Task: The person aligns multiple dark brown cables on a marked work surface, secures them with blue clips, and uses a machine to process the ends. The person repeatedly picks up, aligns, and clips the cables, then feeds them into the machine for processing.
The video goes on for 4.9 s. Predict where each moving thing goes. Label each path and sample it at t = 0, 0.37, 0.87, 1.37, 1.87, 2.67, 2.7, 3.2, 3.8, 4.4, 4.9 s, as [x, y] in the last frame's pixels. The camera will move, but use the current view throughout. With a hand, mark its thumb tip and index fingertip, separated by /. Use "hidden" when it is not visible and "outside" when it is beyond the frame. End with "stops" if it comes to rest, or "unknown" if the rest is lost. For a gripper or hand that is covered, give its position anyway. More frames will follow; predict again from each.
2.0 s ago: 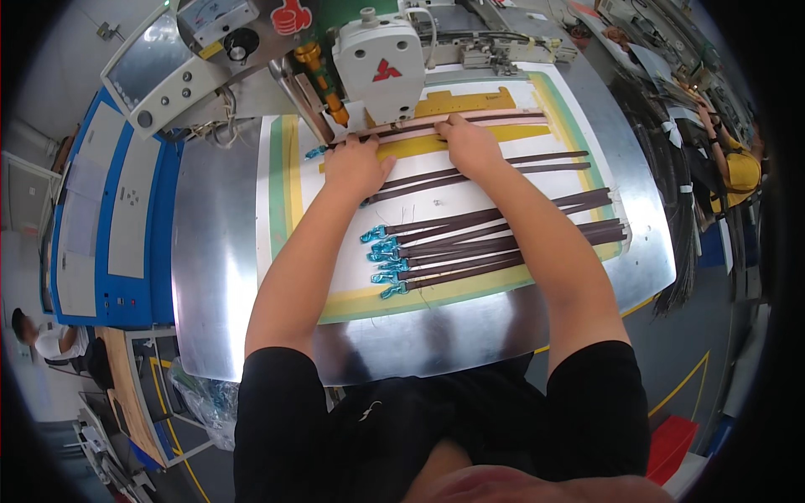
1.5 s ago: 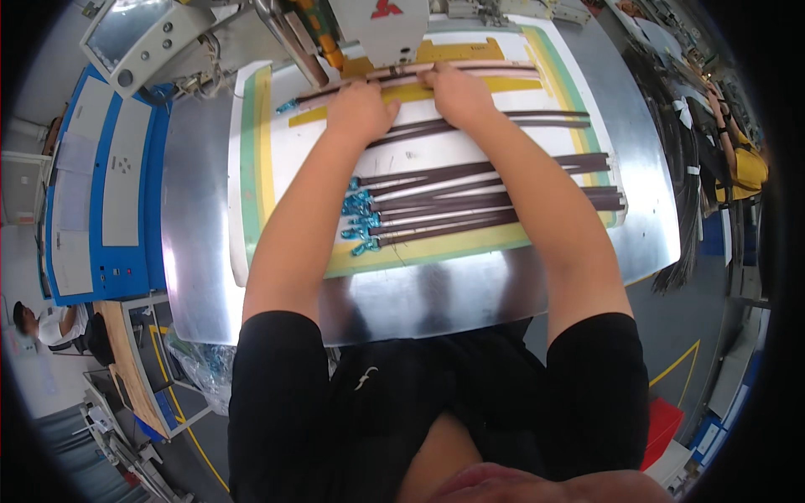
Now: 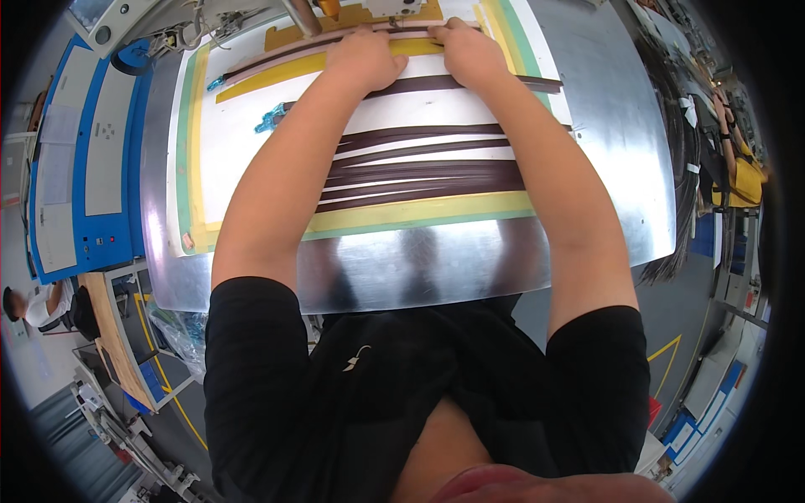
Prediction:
dark brown strap with blue clip: [346, 36] [337, 40] [323, 44] [316, 47] [330, 38] [286, 100] [286, 108] [283, 149] [371, 37] [570, 44] [559, 40]
black thread snips: hidden hidden hidden [459, 53] [457, 55] [455, 45] [456, 46] [428, 44] [533, 101] [665, 88] [660, 82]
left hand: [404, 59]/[386, 33] [409, 58]/[389, 33] [421, 56]/[404, 34] [429, 54]/[413, 30] [280, 55]/[268, 54] [164, 164]/[167, 187] [164, 182]/[168, 204] [170, 248]/[182, 269] [313, 56]/[327, 76] [493, 55]/[484, 76] [491, 47]/[477, 77]
right hand: [455, 44]/[434, 32] [462, 44]/[442, 32] [472, 47]/[450, 33] [459, 57]/[455, 49] [453, 56]/[454, 44] [451, 53]/[451, 35] [453, 53]/[453, 34] [437, 49]/[429, 36] [475, 104]/[421, 29] [626, 41]/outside [623, 41]/outside

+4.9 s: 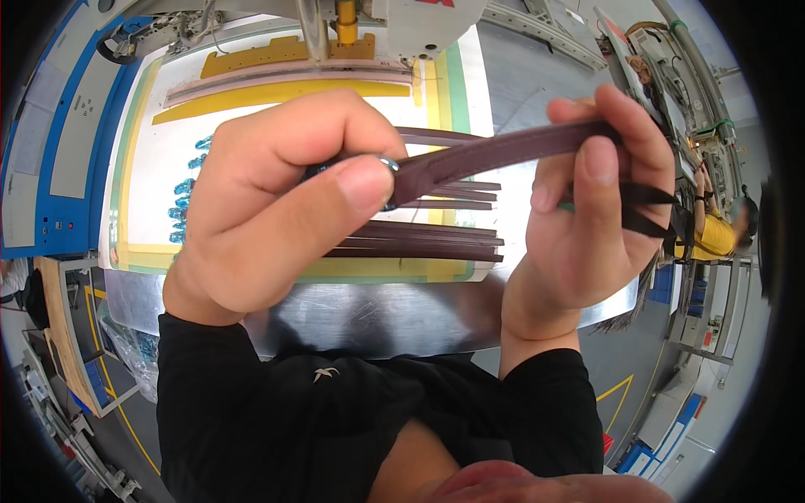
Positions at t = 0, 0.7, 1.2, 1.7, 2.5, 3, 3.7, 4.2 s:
dark brown strap with blue clip: [497, 151] [401, 201] [417, 190] [418, 184] [378, 178] [374, 144] [393, 115] [350, 110]
black thread snips: [625, 207] [497, 209] [505, 214] [506, 216] [489, 219] [490, 206] [491, 184] [486, 195]
left hand: [377, 184]/[382, 186] [355, 131]/[349, 122] [281, 69]/[382, 65] [363, 192]/[391, 83] [284, 29]/[351, 35] [238, 14]/[293, 8] [371, 131]/[399, 113] [195, 20]/[236, 4]
right hand: [593, 148]/[591, 76] [442, 198]/[437, 159] [429, 222]/[438, 222] [425, 227]/[437, 218] [415, 258]/[433, 232] [422, 236]/[426, 218] [425, 192]/[428, 200] [422, 202]/[429, 213]

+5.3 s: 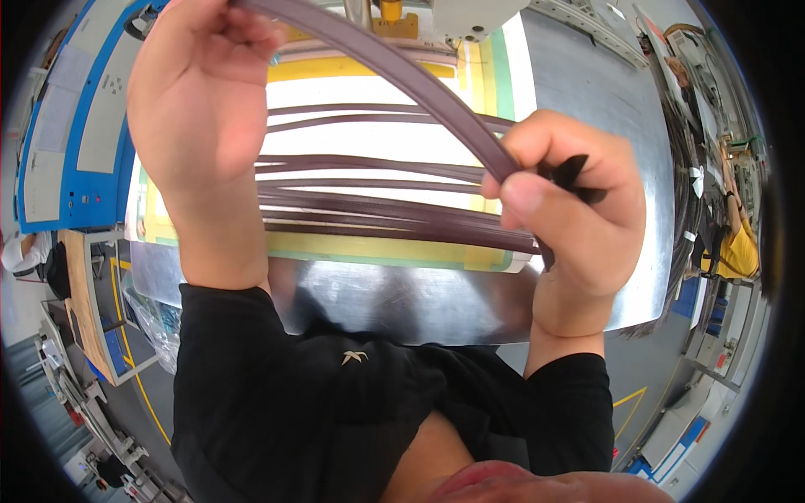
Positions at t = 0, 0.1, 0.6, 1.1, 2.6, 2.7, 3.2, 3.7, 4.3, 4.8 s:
dark brown strap with blue clip: [396, 69] [378, 54] [453, 38] [465, 33] [526, 0] [532, 3] [541, 9] [543, 11] [362, 76] [361, 188]
black thread snips: [569, 180] [589, 178] [689, 175] [707, 185] [714, 177] [714, 179] [716, 182] [718, 184] [703, 173] [601, 187]
left hand: [191, 7]/outside [168, 6]/outside [122, 30]/[140, 4] [113, 38]/[128, 15] [92, 42]/[126, 50] [87, 44]/[123, 64] [80, 51]/[117, 79] [79, 55]/[116, 82] [102, 132]/[116, 130] [196, 181]/[203, 176]
right hand: [511, 192]/[502, 196] [537, 189]/[533, 194] [660, 167]/[624, 154] [672, 163]/[635, 121] [710, 109]/[685, 129] [711, 114]/[688, 133] [708, 115]/[688, 135] [715, 134]/[691, 126] [701, 129]/[689, 118] [571, 186]/[571, 177]

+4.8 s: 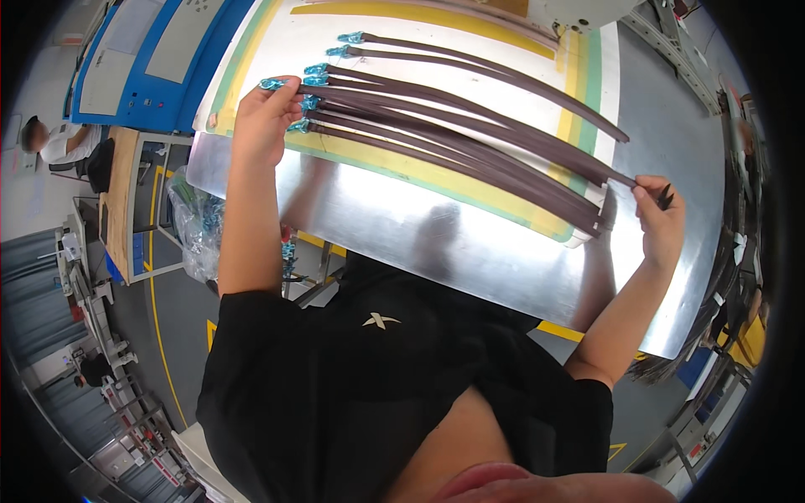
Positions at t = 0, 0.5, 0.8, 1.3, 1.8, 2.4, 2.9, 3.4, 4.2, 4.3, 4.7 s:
dark brown strap with blue clip: [497, 65] [497, 65] [497, 65] [516, 73] [467, 63] [507, 53] [505, 39] [512, 37] [524, 46] [528, 48] [532, 53]
black thread snips: [663, 197] [641, 194] [608, 157] [532, 96] [445, 50] [447, 32] [450, 25] [446, 27] hidden hidden hidden
left hand: [292, 80]/[298, 79] [295, 72]/[293, 73] [325, 62]/[322, 53] [406, 48]/[406, 40] [383, 45]/[390, 37] [405, 37]/[399, 12] [403, 18]/[416, 14] [396, 18]/[414, 12] [390, 21]/[411, 13] stops
right hand: [638, 188]/[639, 180] [620, 193]/[622, 184] [545, 191]/[560, 141] [466, 177]/[475, 115] [428, 49]/[431, 46] [440, 34]/[433, 25] [447, 19]/[437, 13] [443, 21]/[431, 18] [549, 64]/[541, 53] [572, 75]/[565, 63] [629, 112]/[627, 100]

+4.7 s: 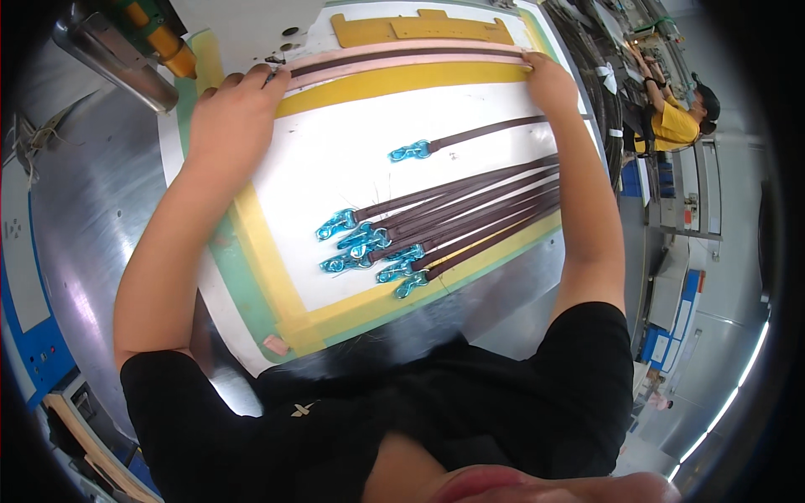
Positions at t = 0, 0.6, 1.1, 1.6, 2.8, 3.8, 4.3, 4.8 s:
dark brown strap with blue clip: [415, 50] [411, 50] [422, 51] [420, 49] [423, 49] [430, 52] [438, 49] [436, 47]
black thread snips: hidden hidden [338, 84] [326, 81] [333, 82] [326, 85] [380, 71] [359, 71]
left hand: [255, 103]/[275, 73] [286, 101]/[286, 68] [288, 111]/[281, 90] [287, 111]/[281, 80] [290, 111]/[281, 79] [304, 110]/[287, 84] [303, 101]/[291, 75] [317, 99]/[298, 82]
right hand: [537, 69]/[525, 55] [437, 42]/[428, 34] [344, 82]/[325, 69] [335, 77]/[326, 73] [341, 81]/[323, 71] [340, 82]/[323, 71] [382, 72]/[361, 55] [365, 73]/[343, 57]

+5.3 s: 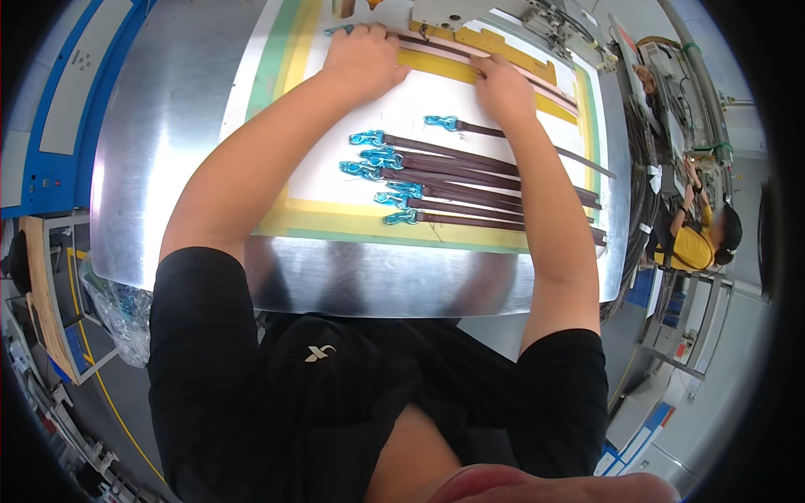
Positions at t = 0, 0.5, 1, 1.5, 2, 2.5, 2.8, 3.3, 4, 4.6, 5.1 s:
dark brown strap with blue clip: [468, 55] [465, 53] [462, 49] [462, 48] [461, 49] [454, 43] [439, 41] [430, 39] [407, 31] [422, 35] [407, 33]
black thread snips: [479, 74] [475, 74] [470, 71] [523, 89] [520, 89] [527, 92] [549, 103] [539, 100] [522, 94] [523, 92] [528, 80]
left hand: [401, 67]/[388, 43] [422, 72]/[407, 40] [457, 82]/[436, 52] [459, 81]/[444, 47] [482, 91]/[467, 54] [504, 100]/[490, 65] [509, 101]/[495, 64] [513, 106]/[499, 67] [507, 109]/[494, 63] [320, 40]/[296, 17] [283, 41]/[270, 17]
right hand: [482, 76]/[472, 60] [481, 74]/[471, 60] [476, 74]/[469, 60] [528, 91]/[520, 76] [527, 92]/[518, 77] [535, 96]/[525, 79] [554, 106]/[545, 89] [543, 101]/[535, 83] [525, 97]/[519, 75] [528, 96]/[522, 76] [535, 87]/[530, 76]

